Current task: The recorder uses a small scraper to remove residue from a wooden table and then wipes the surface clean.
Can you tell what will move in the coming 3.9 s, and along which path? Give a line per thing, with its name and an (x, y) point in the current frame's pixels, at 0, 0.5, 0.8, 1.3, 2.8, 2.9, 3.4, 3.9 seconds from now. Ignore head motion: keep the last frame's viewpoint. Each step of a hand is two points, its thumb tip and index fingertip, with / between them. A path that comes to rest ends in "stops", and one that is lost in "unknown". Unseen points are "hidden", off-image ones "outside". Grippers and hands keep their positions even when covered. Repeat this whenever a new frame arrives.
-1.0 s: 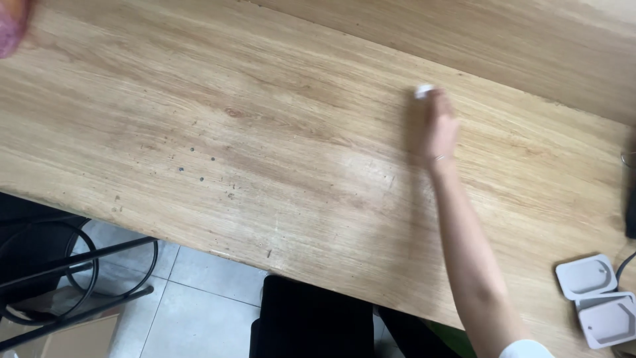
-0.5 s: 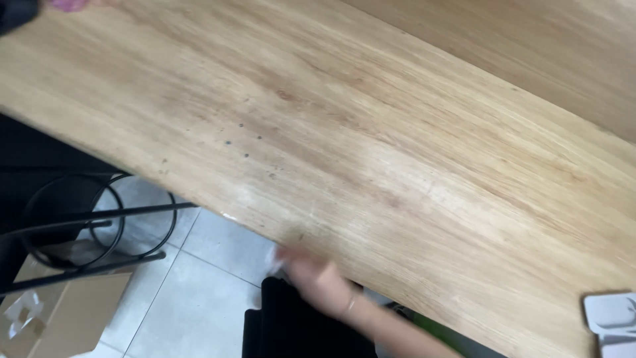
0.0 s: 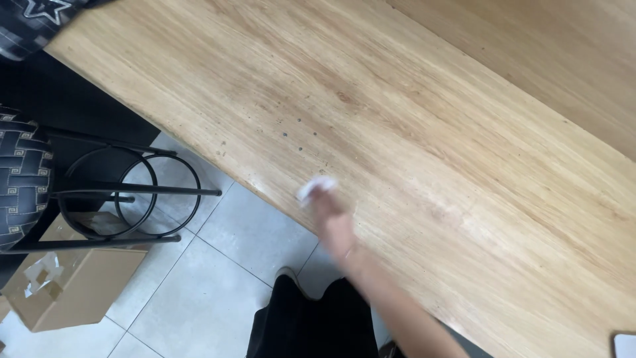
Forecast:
crumpled white tissue: (315, 189) (421, 122) (375, 156) (302, 209) (291, 185) (346, 133) (274, 117) (348, 70)
right hand: (324, 211)/(317, 199) (424, 131)/(419, 127) (312, 240)/(298, 232) (312, 223)/(296, 215) (300, 186)/(293, 177) (356, 134)/(350, 126) (283, 126)/(286, 114) (337, 85)/(345, 64)

